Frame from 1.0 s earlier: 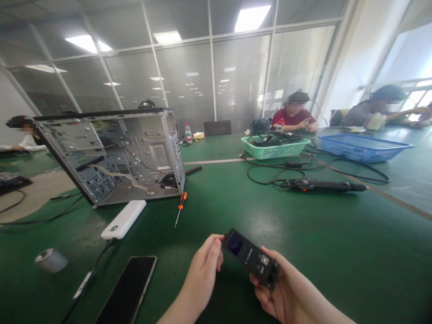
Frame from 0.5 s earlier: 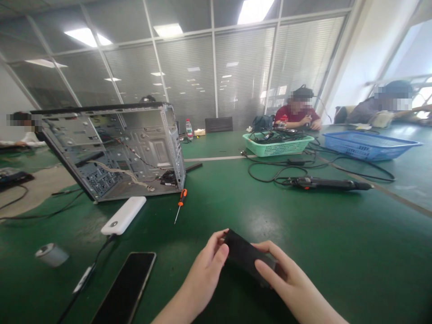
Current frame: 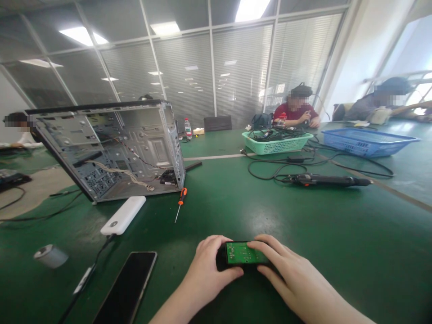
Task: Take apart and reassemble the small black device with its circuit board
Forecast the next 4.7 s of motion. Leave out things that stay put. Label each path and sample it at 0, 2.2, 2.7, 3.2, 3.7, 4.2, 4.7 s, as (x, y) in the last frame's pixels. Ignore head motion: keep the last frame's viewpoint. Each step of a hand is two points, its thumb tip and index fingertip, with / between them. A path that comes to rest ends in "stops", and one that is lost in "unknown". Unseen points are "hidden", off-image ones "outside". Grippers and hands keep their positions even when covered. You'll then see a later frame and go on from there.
small black device casing: (244, 257) (249, 254) (248, 249) (242, 237) (257, 252) (254, 253) (253, 252)
left hand: (237, 274)/(233, 247) (238, 272)/(235, 246) (233, 260)/(236, 238) (228, 246)/(221, 219) (227, 237)/(228, 262) (223, 235)/(230, 255) (221, 234)/(229, 253)

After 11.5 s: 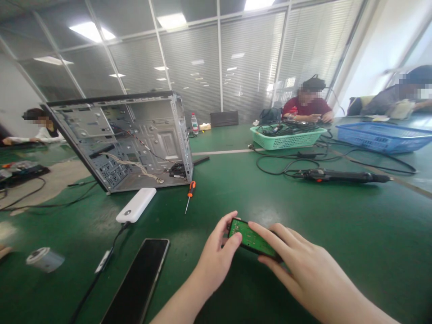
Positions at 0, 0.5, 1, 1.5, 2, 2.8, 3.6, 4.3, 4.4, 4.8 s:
small black device casing: (254, 242) (257, 240) (263, 239) (259, 240) (258, 246) (265, 238) (258, 239) (257, 241) (257, 242) (250, 243)
green circuit board: (253, 238) (257, 237) (260, 227) hidden hidden (265, 234) (258, 237) (258, 237) (259, 237) (255, 237)
left hand: (238, 234)/(238, 214) (243, 237)/(241, 217) (250, 243)/(244, 220) (247, 233)/(246, 235) (234, 222)/(236, 257) (250, 254)/(250, 231) (244, 249)/(245, 222) (250, 255)/(246, 232) stops
right hand: (265, 251)/(250, 227) (268, 250)/(264, 235) (274, 240)/(269, 221) (272, 233)/(268, 236) (274, 226)/(280, 274) (276, 235)/(270, 215) (272, 245)/(265, 230) (271, 242)/(262, 224) (265, 243)/(255, 223) (248, 243)/(245, 235)

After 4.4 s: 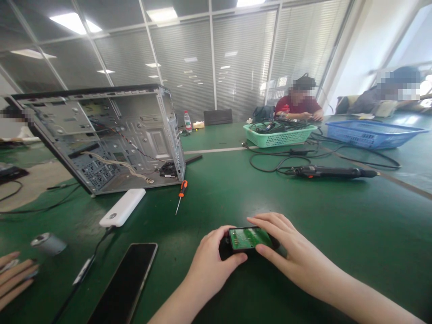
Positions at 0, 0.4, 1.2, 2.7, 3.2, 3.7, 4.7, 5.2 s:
green circuit board: (250, 238) (245, 238) (247, 226) hidden hidden hidden hidden hidden
left hand: (242, 256)/(237, 230) (242, 257)/(237, 232) (241, 258)/(236, 239) (240, 258)/(236, 234) (239, 260)/(236, 235) (231, 248)/(234, 227) (246, 253)/(237, 227) (216, 221)/(225, 258)
right hand: (256, 243)/(246, 222) (239, 244)/(236, 235) (244, 221)/(239, 215) unknown

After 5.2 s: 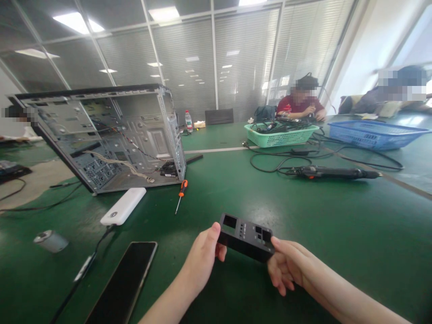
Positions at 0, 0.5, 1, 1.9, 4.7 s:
left hand: (215, 221)/(224, 258) (220, 223)/(228, 253) (236, 239)/(226, 218) (233, 236)/(226, 214) (235, 253)/(240, 231)
right hand: (266, 235)/(270, 267) (267, 233)/(268, 263) (263, 244)/(260, 231) (267, 241)/(264, 220) unknown

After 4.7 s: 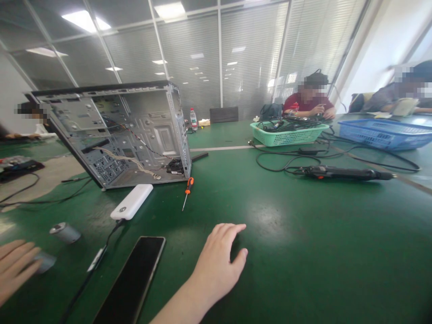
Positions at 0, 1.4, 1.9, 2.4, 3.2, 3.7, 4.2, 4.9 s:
small black device with circuit board: hidden hidden hidden hidden (257, 232) (256, 234) (259, 233) (259, 245)
left hand: (243, 250)/(248, 229) (243, 252)/(247, 230) (244, 253)/(247, 231) (255, 263)/(240, 214) (241, 233)/(240, 217) (240, 243)/(243, 217) (239, 244)/(246, 228) (240, 227)/(235, 249)

